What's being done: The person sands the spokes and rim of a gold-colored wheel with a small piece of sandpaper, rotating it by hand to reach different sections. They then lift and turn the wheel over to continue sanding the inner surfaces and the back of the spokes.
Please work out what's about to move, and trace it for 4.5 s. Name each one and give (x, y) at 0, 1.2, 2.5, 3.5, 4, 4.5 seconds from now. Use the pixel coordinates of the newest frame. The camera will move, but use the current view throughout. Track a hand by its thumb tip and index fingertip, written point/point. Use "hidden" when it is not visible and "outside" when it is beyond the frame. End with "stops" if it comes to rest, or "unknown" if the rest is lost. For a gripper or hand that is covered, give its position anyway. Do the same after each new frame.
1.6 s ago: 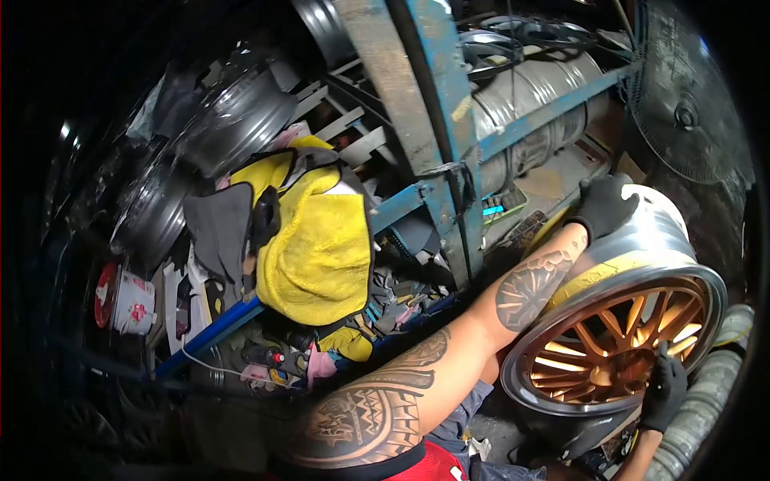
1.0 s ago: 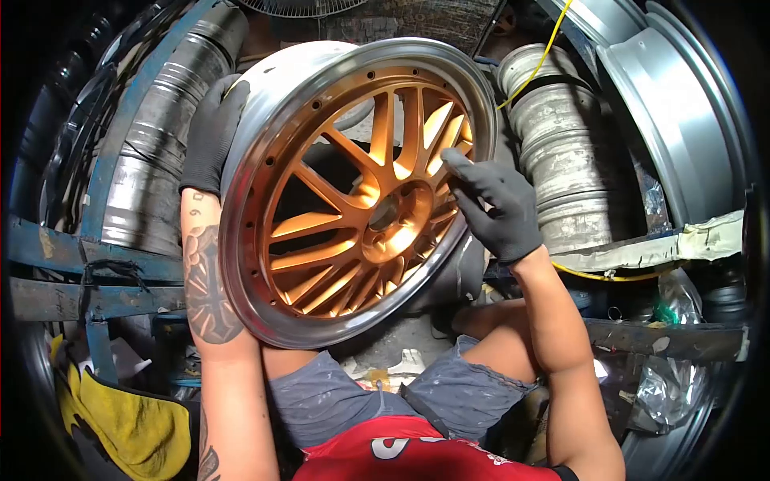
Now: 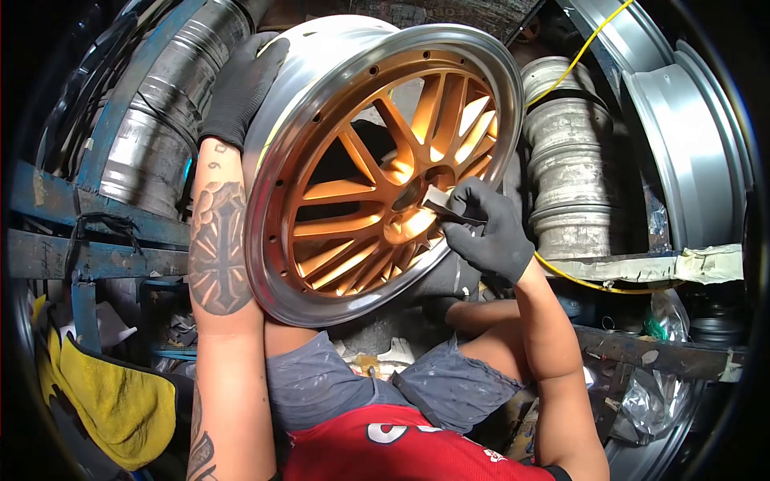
small piece of sandpaper: (440, 202) (417, 227) (419, 153) (386, 168) (394, 132) (397, 131)
right hand: (450, 228)/(458, 210) (422, 245)/(400, 179) (426, 175)/(353, 147) (391, 199)/(374, 179) (400, 181)/(360, 159) (402, 170)/(363, 158)

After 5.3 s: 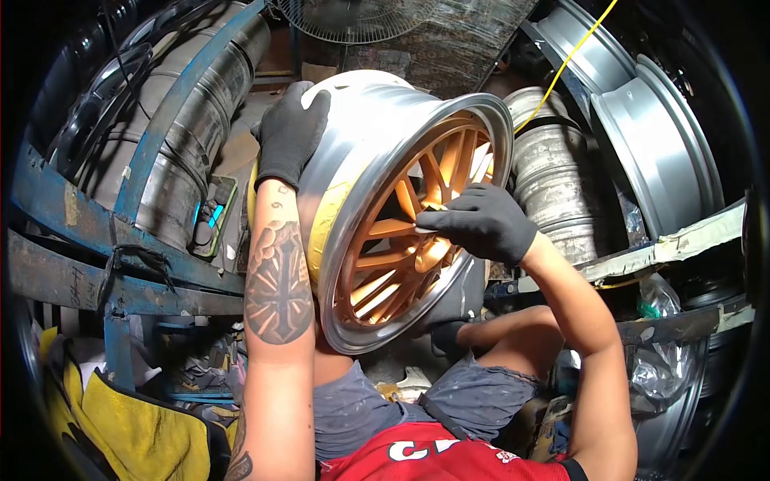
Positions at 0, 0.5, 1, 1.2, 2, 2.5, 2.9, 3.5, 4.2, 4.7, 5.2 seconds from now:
gold-spoked wheel with silver rim: (391, 210) (402, 208) (408, 210) (406, 210) (392, 208) (385, 215) (373, 223) (370, 270) (364, 258) (351, 241) (340, 231)
small piece of sandpaper: (432, 208) (448, 208) (431, 195) (435, 207) (459, 224) (509, 247) (518, 268) (534, 239) (504, 245) (469, 236) (445, 214)
left hand: (324, 94)/(308, 86) (318, 96)/(308, 90) (323, 95)/(318, 92) (323, 96)/(318, 91) (296, 105)/(298, 94) (269, 135)/(262, 121) (243, 196)/(230, 175) (259, 340)/(266, 330) (242, 316)/(218, 282) (214, 228)/(209, 223) (211, 204)/(217, 186)
right hand: (448, 227)/(424, 214) (426, 228)/(453, 218) (411, 209)/(444, 204) (412, 219)/(442, 217) (449, 243)/(472, 234) (502, 265)/(521, 254) (511, 286)/(532, 277) (512, 266)/(532, 264) (496, 266)/(505, 259) (480, 250)/(464, 245) (445, 227)/(435, 215)

